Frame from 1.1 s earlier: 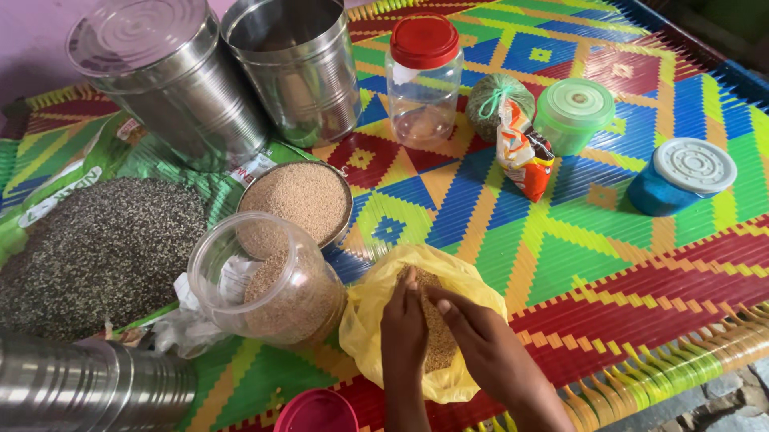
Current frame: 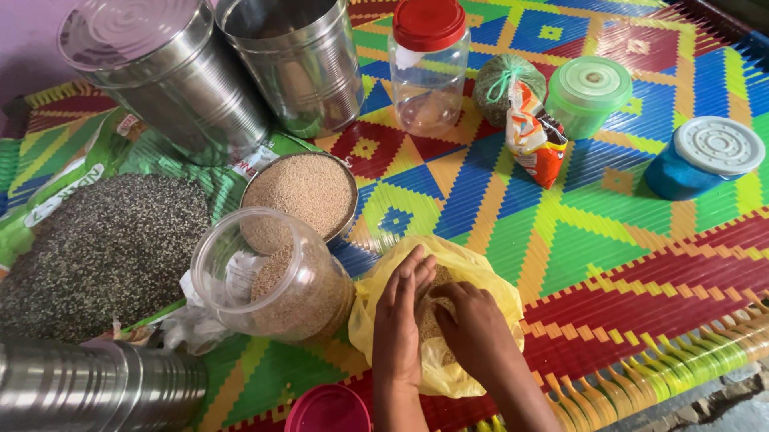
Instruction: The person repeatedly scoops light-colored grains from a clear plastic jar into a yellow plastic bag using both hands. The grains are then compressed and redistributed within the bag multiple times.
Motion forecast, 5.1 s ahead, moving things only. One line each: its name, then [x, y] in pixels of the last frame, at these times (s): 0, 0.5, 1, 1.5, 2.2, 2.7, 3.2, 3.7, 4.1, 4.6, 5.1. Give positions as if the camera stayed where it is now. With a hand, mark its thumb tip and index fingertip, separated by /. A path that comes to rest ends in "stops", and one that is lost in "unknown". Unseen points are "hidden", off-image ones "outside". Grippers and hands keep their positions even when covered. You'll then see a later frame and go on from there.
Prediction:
yellow plastic bag: [435, 314] [435, 314] [421, 318] [411, 327] [429, 318] [435, 321] [439, 313] stops
left hand: [404, 267]/[419, 246] [436, 281]/[427, 266] [422, 281]/[416, 263] [400, 293]/[396, 271] [378, 274]/[385, 262] [396, 278]/[400, 278] [395, 274]/[398, 265] [403, 278]/[407, 272] [405, 280]/[409, 277] [390, 281]/[409, 272] [386, 276]/[417, 274]
right hand: [438, 309]/[434, 294] [450, 308]/[456, 280] [473, 278]/[473, 269] [455, 291]/[444, 287] [427, 368]/[418, 364] [475, 298]/[478, 296] [440, 293]/[434, 277] [454, 297]/[451, 285] [459, 283]/[444, 273] [465, 284]/[444, 271] [475, 281]/[460, 274]

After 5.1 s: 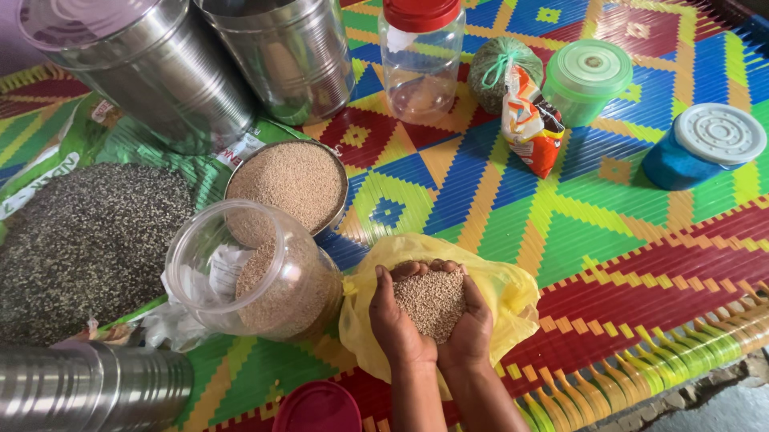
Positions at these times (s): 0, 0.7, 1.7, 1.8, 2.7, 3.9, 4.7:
handful of light-colored grains: [430, 302] [427, 302] [200, 240] [205, 240] [181, 268] hidden hidden
left hand: [376, 271]/[408, 270] [361, 270]/[401, 269] [127, 233]/[159, 209] [131, 230]/[167, 205] [105, 254]/[143, 245] [372, 282]/[395, 276] [409, 269]/[406, 250]
right hand: [468, 275]/[452, 268] [471, 271]/[452, 261] [221, 196]/[191, 194] [225, 199]/[200, 198] [229, 197]/[211, 207] [439, 265]/[424, 264] [416, 273]/[412, 262]

